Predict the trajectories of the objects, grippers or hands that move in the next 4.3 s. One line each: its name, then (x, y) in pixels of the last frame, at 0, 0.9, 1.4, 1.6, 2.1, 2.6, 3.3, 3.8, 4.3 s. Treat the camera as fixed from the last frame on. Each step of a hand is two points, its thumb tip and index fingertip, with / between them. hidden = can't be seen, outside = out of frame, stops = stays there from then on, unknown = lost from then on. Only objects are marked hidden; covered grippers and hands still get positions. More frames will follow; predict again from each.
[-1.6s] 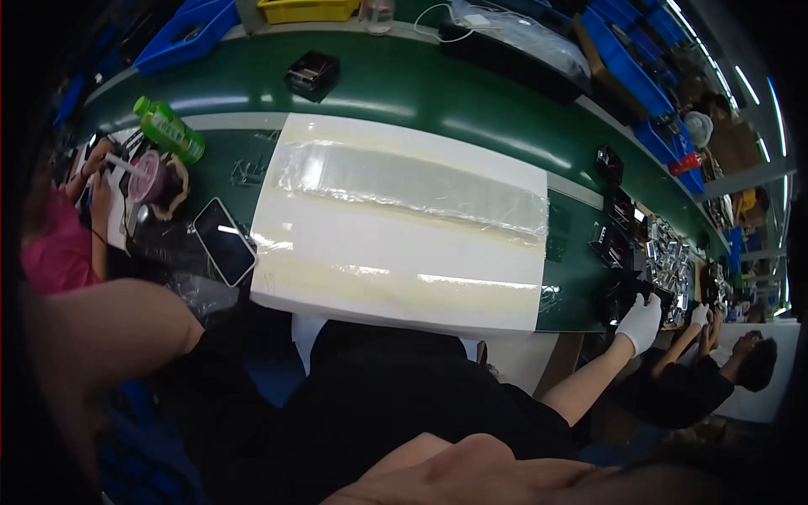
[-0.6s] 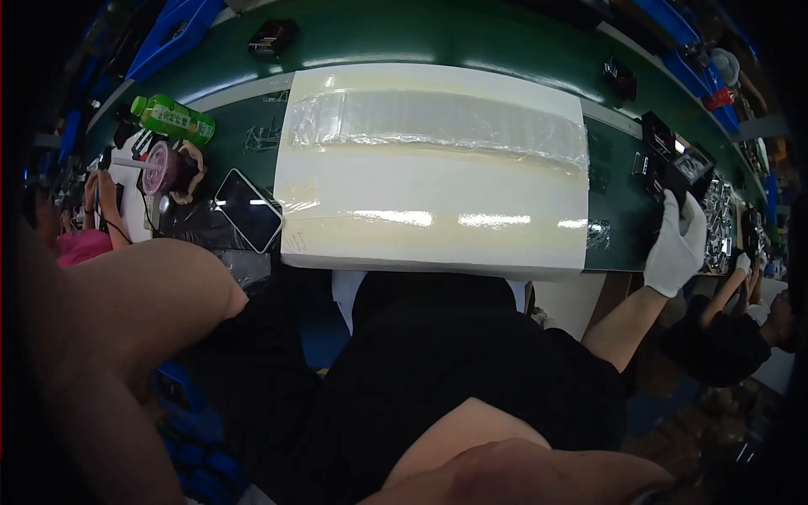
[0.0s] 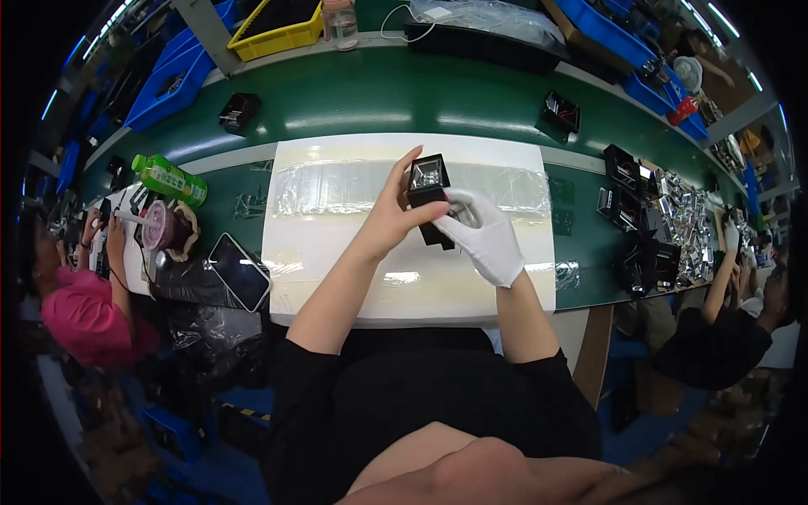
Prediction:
black plastic lamp housing: (429, 192) (433, 223) (431, 221) (430, 221) (430, 223) (446, 200) (488, 90) stops
clear plastic sleeve of panels: hidden hidden hidden hidden hidden hidden (409, 184) (413, 243) (433, 262)
left hand: (453, 218)/(415, 151) (444, 249)/(442, 181) unknown
right hand: (448, 219)/(448, 193) (464, 197)/(460, 181) (465, 200)/(462, 178) (458, 206)/(455, 182) (457, 205)/(457, 180) (447, 202)/(458, 175) (451, 195)/(451, 167) (507, 222)/(518, 216) (402, 305)/(388, 265)

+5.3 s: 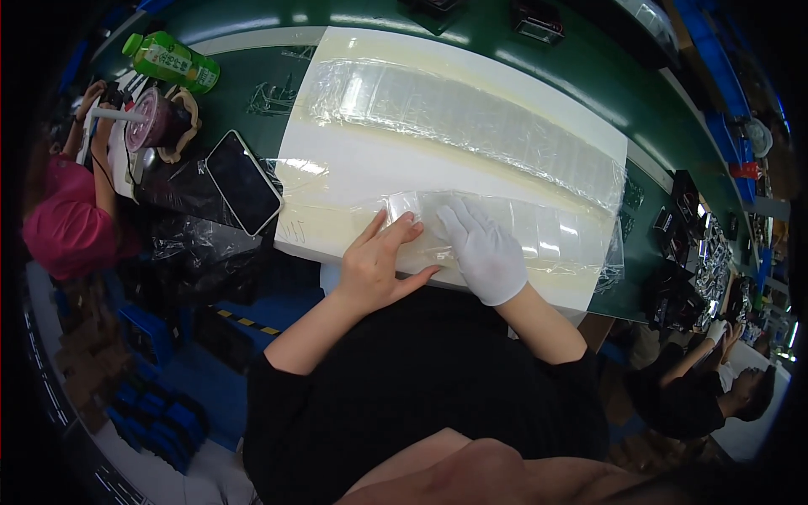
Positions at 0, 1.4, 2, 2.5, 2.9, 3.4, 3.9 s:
black plastic lamp housing: (432, 8) (432, 8) (432, 8) (432, 8) (432, 8) (432, 8) outside
clear plastic sleeve of panels: (499, 235) (507, 226) (515, 226) (496, 222) (510, 226) (498, 212) (490, 218)
left hand: (434, 265)/(417, 218) (399, 237)/(399, 220) (396, 237)/(401, 244) (381, 247)/(388, 253) (389, 220)/(408, 226) (379, 210)/(392, 216) outside
right hand: (459, 238)/(449, 204) (429, 242)/(428, 226) (449, 215)/(447, 213) (459, 176)/(456, 173) (469, 215)/(471, 202) (523, 152)/(509, 144) (511, 147)/(516, 129)

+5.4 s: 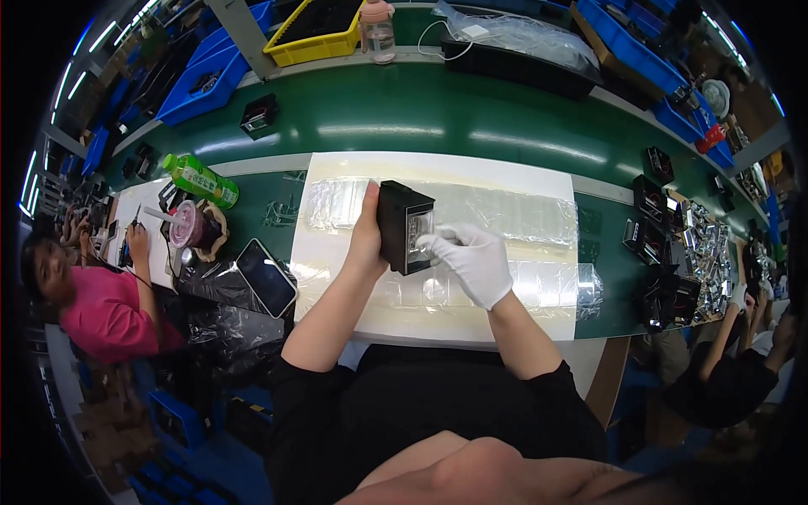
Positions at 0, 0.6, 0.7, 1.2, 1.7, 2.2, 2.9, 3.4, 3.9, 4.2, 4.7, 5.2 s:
black plastic lamp housing: (407, 227) (372, 125) stops
black plastic lamp housing: (659, 164) (659, 164) (659, 164) (659, 164) (659, 164) (659, 164) (659, 164) (579, 133) (468, 204) (448, 230) (427, 245) (428, 249)
clear plastic sleeve of panels: (486, 285) (493, 284) (493, 284) (506, 288) (506, 286) (515, 281) (486, 278) (477, 287) stops
left hand: (367, 178)/(408, 188) (399, 269)/(384, 265) (403, 271)/(399, 274) (414, 264)/(411, 275) (400, 260)/(396, 271) (411, 260)/(416, 268) (384, 249)/(388, 258) (356, 220)/(354, 199) (486, 240)/(427, 161) (461, 261)/(432, 187) (451, 270)/(416, 209) (450, 275)/(423, 217)
right hand: (432, 234)/(433, 234) (435, 293)/(449, 283) (432, 291)/(444, 282) (467, 265)/(470, 273) (460, 275)/(475, 256) (433, 303)/(433, 279) (547, 221)/(533, 211) (582, 131)/(576, 130) (527, 189)/(504, 207) (540, 216)/(517, 204) (469, 235)/(462, 233) (465, 242)/(455, 253)

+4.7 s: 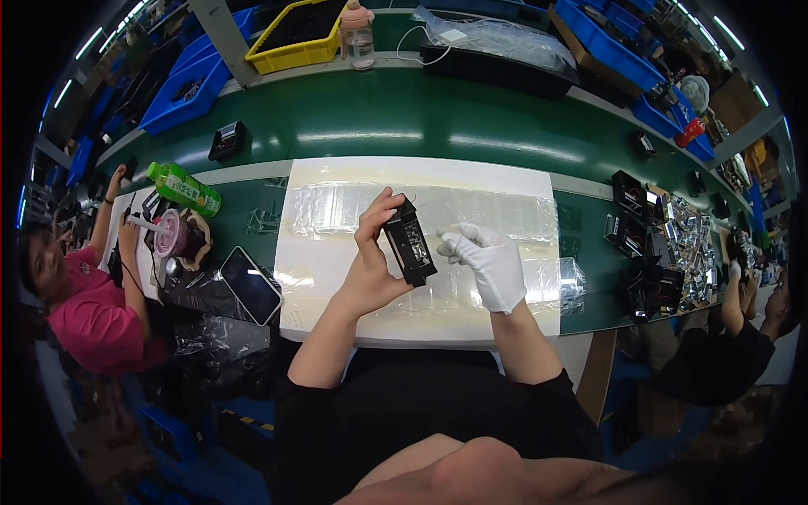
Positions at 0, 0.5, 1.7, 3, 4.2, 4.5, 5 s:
black plastic lamp housing: (409, 242) (411, 248) (449, 123) stops
clear plastic sleeve of panels: (457, 288) (457, 288) (479, 282) (464, 299) (445, 295) stops
left hand: (434, 271)/(397, 211) (433, 276)/(404, 219) (395, 264)/(401, 270) (370, 244)/(375, 251) (464, 286)/(406, 202) (457, 282)/(403, 209) (454, 288)/(410, 213)
right hand: (450, 235)/(444, 234) (446, 243)/(437, 254) (456, 295)/(467, 283) (614, 250)/(601, 249) (497, 265)/(492, 245) (472, 255)/(468, 250) (449, 265)/(453, 263)

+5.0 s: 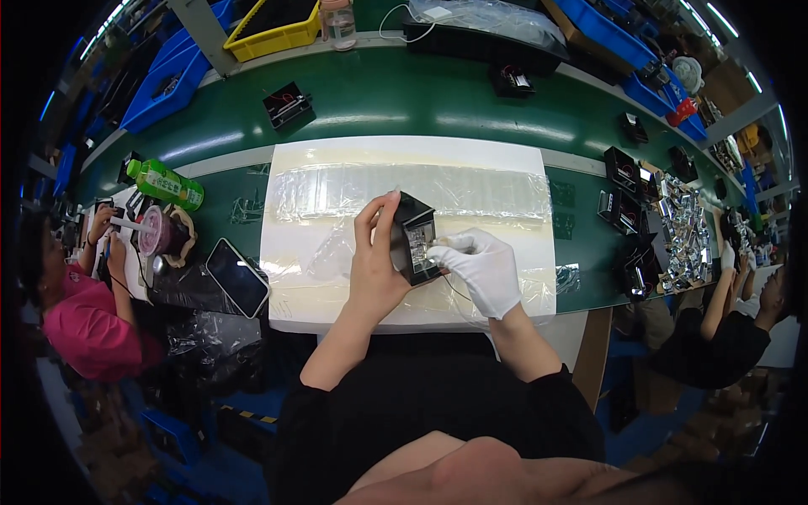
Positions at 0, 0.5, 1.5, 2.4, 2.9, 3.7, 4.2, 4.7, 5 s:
black plastic lamp housing: (415, 239) (406, 239) (467, 99) stops
clear plastic sleeve of panels: (436, 280) (436, 280) (436, 280) (435, 265) (427, 263) (420, 260) (423, 265) (429, 259) (423, 268)
left hand: (445, 269)/(395, 193) (448, 272)/(387, 191) (367, 294)/(353, 293) (365, 255)/(361, 267) (339, 257)/(339, 266) (349, 271)/(346, 282) (329, 265)/(328, 276) (341, 274)/(341, 283) (345, 293)/(359, 301)
right hand: (439, 245)/(443, 244) (446, 248)/(449, 246) (471, 203)/(495, 206) (470, 260)/(471, 262) (454, 287)/(462, 291) (491, 234)/(495, 240) (497, 255)/(493, 257) (521, 231)/(520, 232) (568, 198)/(568, 185)

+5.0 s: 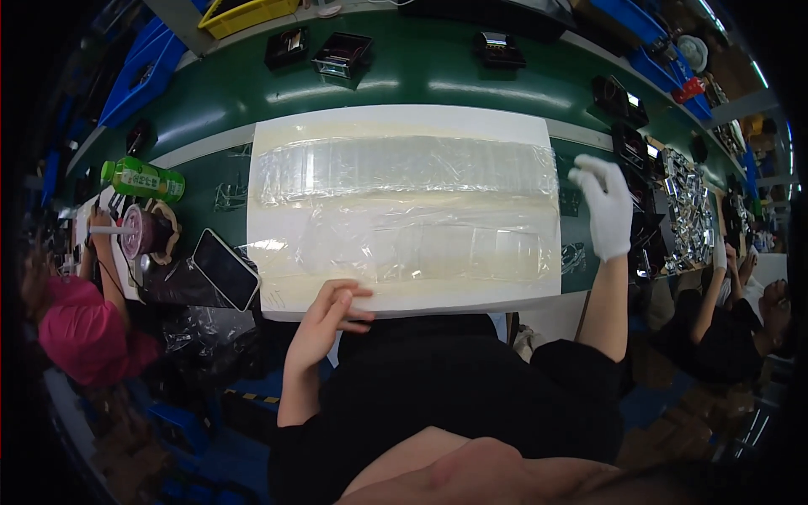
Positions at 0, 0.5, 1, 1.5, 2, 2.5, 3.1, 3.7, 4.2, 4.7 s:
black plastic lamp housing: (287, 48) (287, 48) (246, 53) (267, 112) (350, 186) (449, 74) (344, 33) stops
black plastic lamp housing: (500, 50) (500, 50) (500, 50) (500, 50) (500, 50) (500, 50) (500, 50) (500, 50) (500, 50) (290, 49)
clear plastic sleeve of panels: (423, 249) (406, 242) (400, 242) (400, 242) (400, 242) (400, 242) (440, 251) (417, 244) (394, 246) (394, 246)
left hand: (339, 278)/(355, 286) (353, 250)/(355, 227) (238, 79)/(241, 63) (233, 70)/(251, 86) (329, 94)/(342, 133) (430, 47)/(429, 56) (350, 273)/(352, 248) (346, 269)/(346, 247) (317, 139)/(322, 122) (258, 47)/(269, 55)
right hand: (581, 177)/(581, 163) (454, 212)/(452, 202) (472, 196)/(470, 178) (461, 159)/(458, 155) (402, 170)/(394, 170) (460, 178)/(467, 142) (380, 278)/(382, 233) (383, 272)/(375, 254) (459, 189)/(441, 177) (496, 176)/(496, 161)

